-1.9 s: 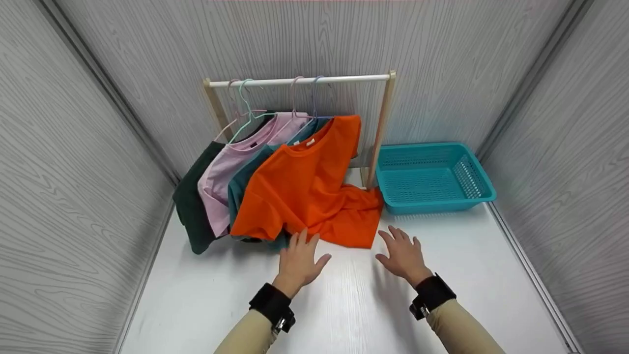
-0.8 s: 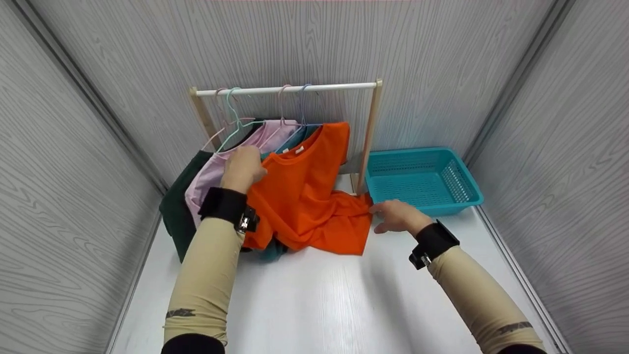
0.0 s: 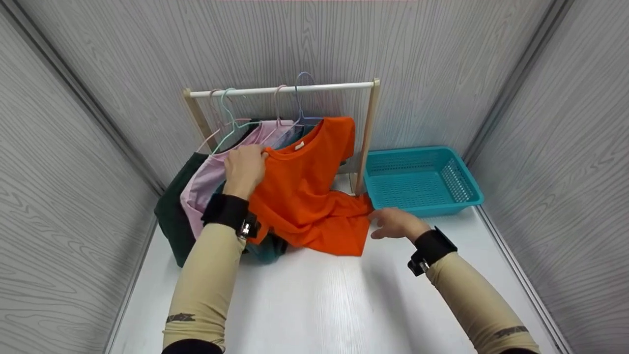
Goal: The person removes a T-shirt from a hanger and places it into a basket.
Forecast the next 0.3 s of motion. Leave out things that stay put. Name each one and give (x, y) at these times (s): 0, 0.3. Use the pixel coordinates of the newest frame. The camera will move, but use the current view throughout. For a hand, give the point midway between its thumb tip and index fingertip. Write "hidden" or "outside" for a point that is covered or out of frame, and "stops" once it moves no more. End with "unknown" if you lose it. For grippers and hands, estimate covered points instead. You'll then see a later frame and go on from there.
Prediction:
left hand: (262, 149) (247, 144)

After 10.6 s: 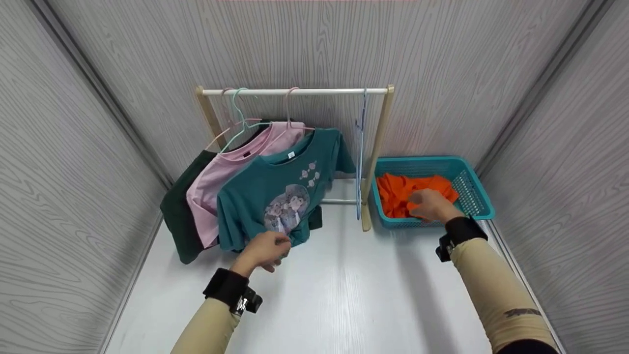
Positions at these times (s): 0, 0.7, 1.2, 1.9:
left hand: (287, 238) (256, 160) (258, 156) (255, 148)
right hand: (405, 202) (391, 245) (389, 254) (388, 260)

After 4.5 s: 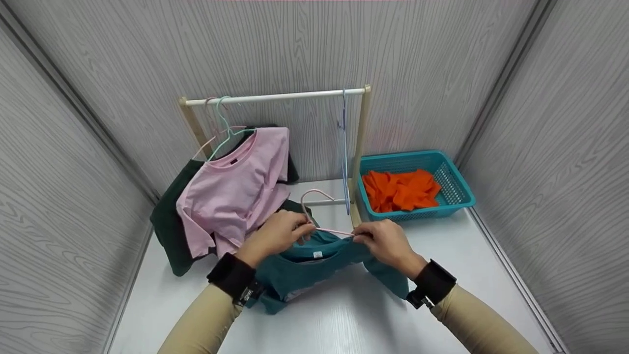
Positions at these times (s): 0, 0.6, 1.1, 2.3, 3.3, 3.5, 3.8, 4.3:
teal printed T-shirt: (314, 267) (319, 256) (313, 253) (306, 273) (327, 268) (327, 270) (309, 283) (309, 283)
pink hanger: (316, 227) (305, 230) (309, 223) (351, 219) (359, 225) (362, 224) (352, 228) (301, 222)
left hand: (311, 226) (287, 229) (284, 223) (335, 218) (346, 224) (349, 224) (338, 225) (282, 217)
right hand: (350, 231) (380, 235) (376, 227) (319, 261) (296, 301) (298, 308) (310, 298) (349, 274)

